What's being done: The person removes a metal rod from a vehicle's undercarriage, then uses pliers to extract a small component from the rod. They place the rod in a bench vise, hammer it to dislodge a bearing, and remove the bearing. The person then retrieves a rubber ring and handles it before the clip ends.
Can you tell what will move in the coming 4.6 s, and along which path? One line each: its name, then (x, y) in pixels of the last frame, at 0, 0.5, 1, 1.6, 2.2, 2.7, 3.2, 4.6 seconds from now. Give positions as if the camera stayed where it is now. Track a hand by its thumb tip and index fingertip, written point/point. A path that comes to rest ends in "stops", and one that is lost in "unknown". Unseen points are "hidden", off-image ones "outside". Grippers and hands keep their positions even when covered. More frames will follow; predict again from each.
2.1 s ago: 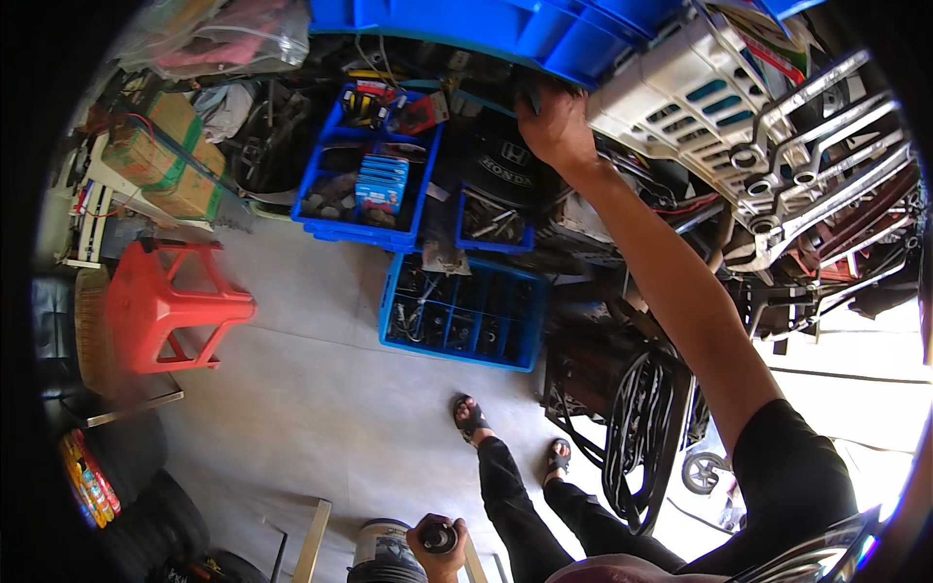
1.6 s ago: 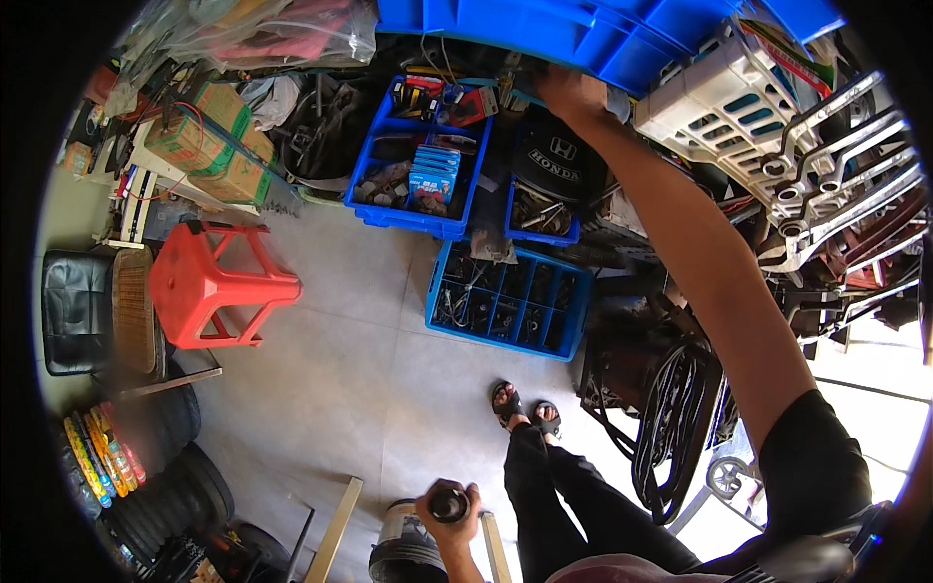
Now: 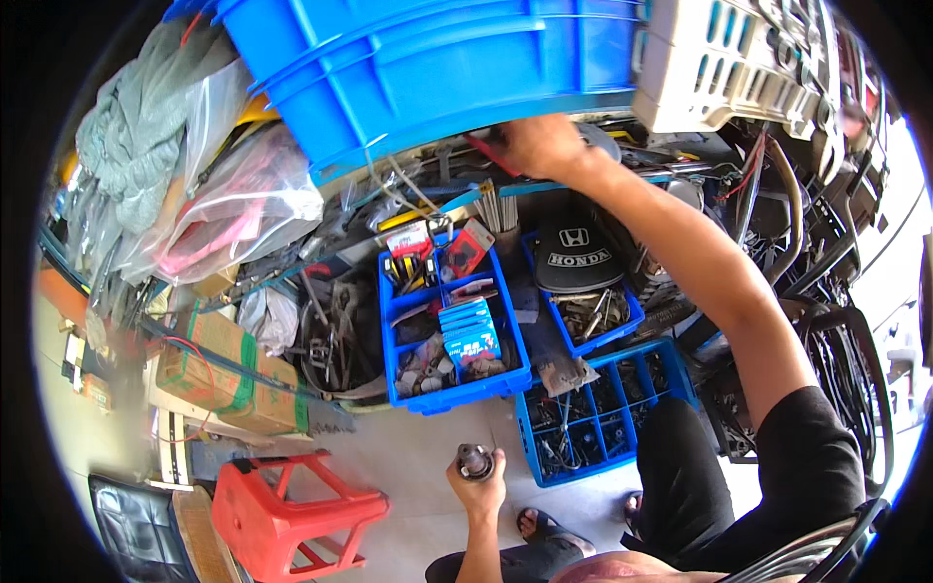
metal axle shaft with bearing: (474, 463) (438, 477) (418, 492) (424, 503) (452, 486) (454, 474) (479, 470) (493, 479)
left hand: (499, 449)/(487, 455) (460, 458)/(437, 460) (435, 472)/(414, 476) (443, 488)/(427, 492) (473, 468)/(462, 478) (477, 459)/(464, 467) (502, 453)/(487, 455) (510, 467)/(490, 462)
right hand: (490, 146)/(500, 132) (398, 162)/(398, 143) (558, 114)/(556, 104) (614, 149)/(635, 121) (578, 132)/(577, 126) (546, 149)/(566, 135) (586, 141)/(596, 124) (596, 480)/(567, 455)

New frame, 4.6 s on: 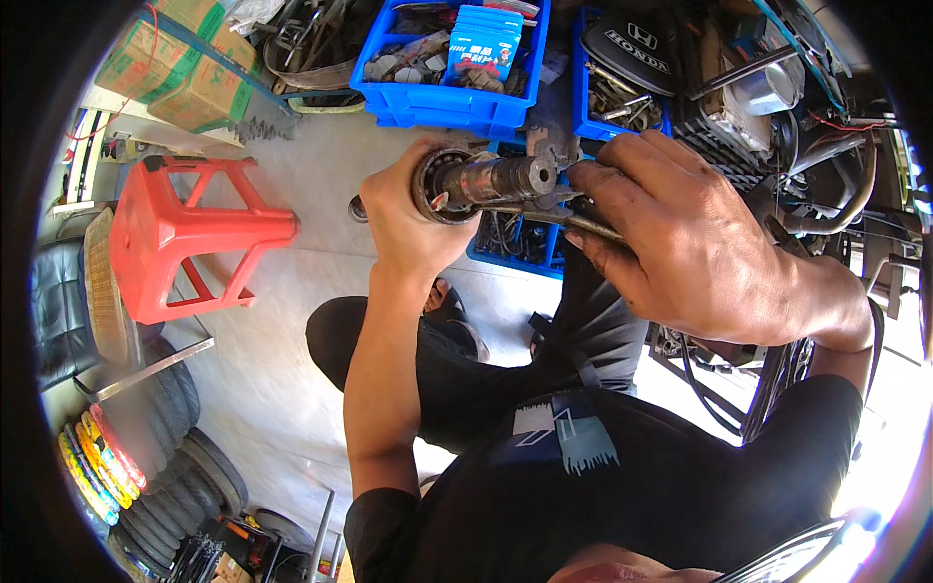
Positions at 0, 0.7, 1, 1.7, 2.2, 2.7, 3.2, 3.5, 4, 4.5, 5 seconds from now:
metal axle shaft with bearing: (446, 185) (444, 182) (449, 180) (463, 181) (468, 177) (460, 172) (455, 174) (458, 169) (447, 168) (463, 174) (461, 174)
metal snap-ring pliers: (561, 217) (554, 206) (560, 204) (560, 202) (561, 191) (559, 185) (580, 184) (604, 34) (572, 175) stops
left hand: (476, 180)/(455, 158) (475, 179)/(452, 156) (476, 176)/(454, 154) (470, 180)/(459, 162) (476, 179)/(466, 157) (477, 176)/(460, 155) (474, 175)/(457, 160) (476, 171)/(463, 149) (475, 174)/(460, 156) (483, 186)/(473, 170) (488, 189)/(477, 173)
right hand: (600, 240)/(588, 175) (589, 228)/(577, 165) (590, 226)/(596, 192) (590, 222)/(595, 166) (588, 209)/(589, 161) (583, 199)/(575, 130) (618, 216)/(612, 166) (581, 123)/(606, 90) (587, 198)/(600, 181) (605, 185)/(626, 189) (595, 187)/(606, 176)

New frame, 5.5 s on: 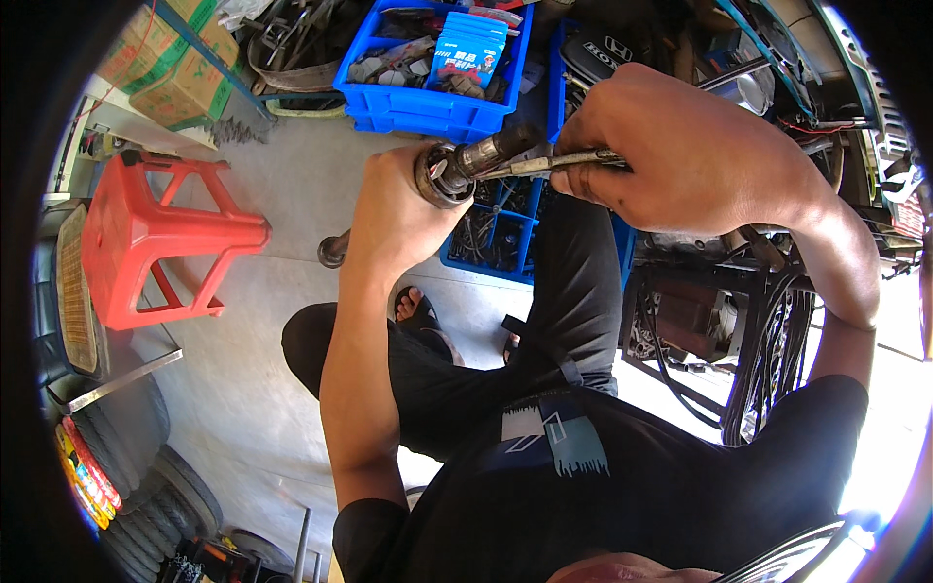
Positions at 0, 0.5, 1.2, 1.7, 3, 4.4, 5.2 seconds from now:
metal axle shaft with bearing: (443, 173) (458, 178) hidden hidden outside (778, 541) (752, 523)
metal snap-ring pliers: (551, 163) (548, 163) hidden hidden outside (692, 562) (720, 524)
right hand: (572, 178)/(583, 171) (586, 182)/(606, 180) unknown

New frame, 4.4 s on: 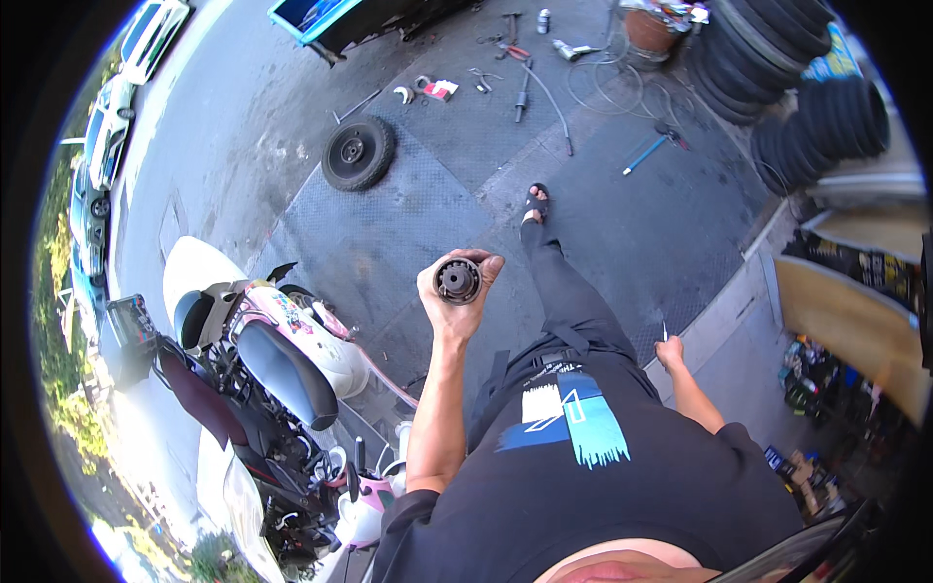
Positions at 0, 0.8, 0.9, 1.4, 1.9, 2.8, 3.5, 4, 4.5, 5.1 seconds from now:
metal axle shaft with bearing: (458, 280) (450, 54) (450, 56) (472, 59) (481, 20) (761, 20) (838, 379) (858, 456) (874, 464) (882, 456)
metal snap-ring pliers: (665, 335) (510, 58) (505, 63) hidden hidden hidden hidden hidden hidden hidden
short sledgehammer with wooden handle: (513, 29) (513, 29) (513, 29) (514, 29) (526, 14) (700, 202) (741, 392) (728, 460) (769, 504) (807, 504)
left hand: (501, 256)/(491, 259) (463, 50)/(458, 50) (463, 52)/(458, 55) (483, 55)/(475, 63) (494, 16)/(487, 19) (784, 51)/(777, 43) (828, 400)/(830, 393) (851, 470)/(852, 464) (869, 474)/(870, 470) (879, 463)/(880, 459)
right hand: (658, 344)/(663, 346) (511, 59)/(516, 61) (507, 64)/(512, 66) (512, 45)/(523, 42) (528, 18)/(532, 21) (688, 191)/(692, 202) (750, 380)/(739, 387) (738, 458)/(728, 462) (772, 501)/(764, 503) (807, 501)/(802, 503)

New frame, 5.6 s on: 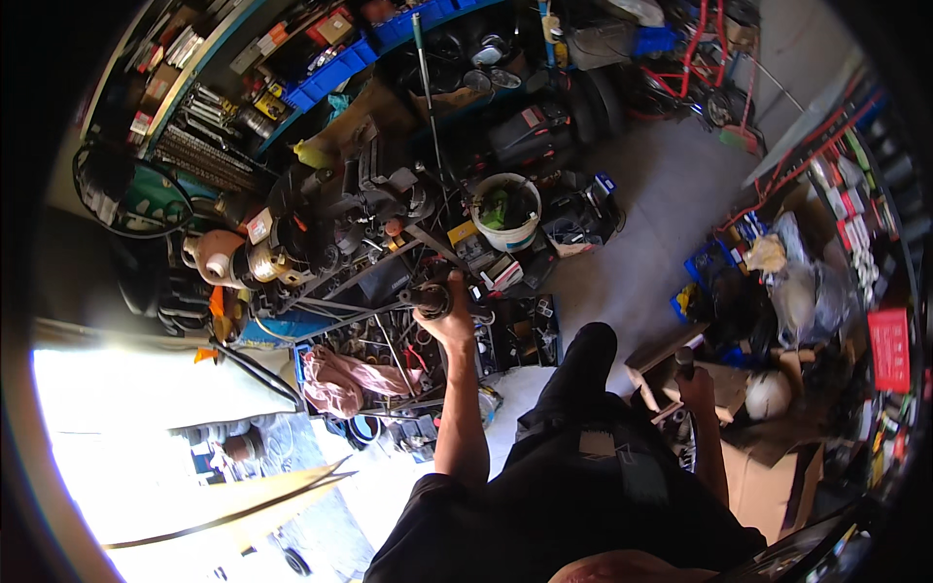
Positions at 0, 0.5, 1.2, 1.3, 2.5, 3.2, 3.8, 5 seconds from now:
metal axle shaft with bearing: (433, 300) (434, 248) (517, 197) (524, 196) (474, 187) (488, 199) (448, 211) (456, 253)
short sledgehammer with wooden handle: (685, 363) (690, 264) (645, 169) (638, 166) (427, 78) (459, 98) (447, 123) (321, 185)
left hand: (453, 276)/(450, 276) (444, 223)/(443, 229) (515, 165)/(507, 175) (515, 165)/(510, 174) (476, 171)/(465, 175) (494, 187)/(479, 187) (445, 189)/(442, 200) (452, 228)/(450, 241)
right hand: (676, 373)/(684, 375) (684, 273)/(696, 277) (649, 181)/(658, 177) (643, 177)/(651, 173) (438, 99)/(422, 102) (466, 114)/(458, 119) (446, 141)/(452, 139) (334, 186)/(324, 187)

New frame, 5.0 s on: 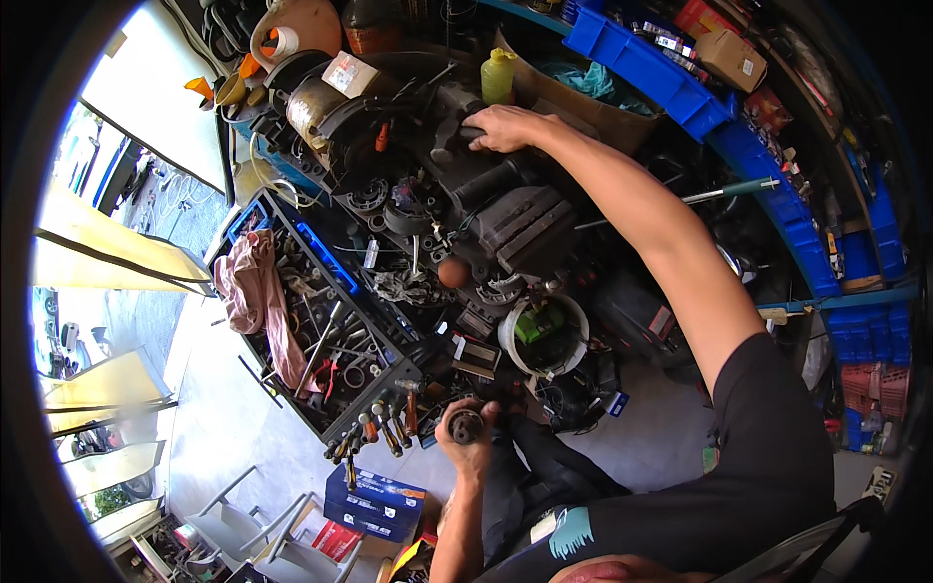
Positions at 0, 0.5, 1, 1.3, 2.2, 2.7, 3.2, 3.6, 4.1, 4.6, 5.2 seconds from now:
metal axle shaft with bearing: (465, 427) (462, 442) (447, 452) (443, 458) (421, 464) (402, 392) (415, 308) (443, 266) (477, 236) (505, 226) (516, 224)
steel bench vise handle: hidden hidden (545, 294) (595, 253) (524, 315) (596, 238) (528, 301) (532, 302) (536, 305) (584, 279) (492, 329)
left hand: (494, 403)/(477, 404) (486, 417)/(471, 419) (476, 429)/(454, 431) (481, 433)/(450, 437) (445, 451)/(409, 435) (430, 386)/(403, 364) (449, 317)/(430, 287) (466, 283)/(456, 258) (494, 259)/(487, 229) (527, 252)/(509, 213) (526, 252)/(507, 211)
right hand: (475, 150)/(467, 128) (501, 121)/(500, 105) (565, 246)/(548, 249) (584, 266)/(580, 261) (533, 320)/(525, 299) (597, 260)/(594, 256) (531, 306)/(526, 304) (554, 313)/(542, 294) (537, 306)/(535, 300) (586, 296)/(582, 270) (504, 346)/(494, 327)

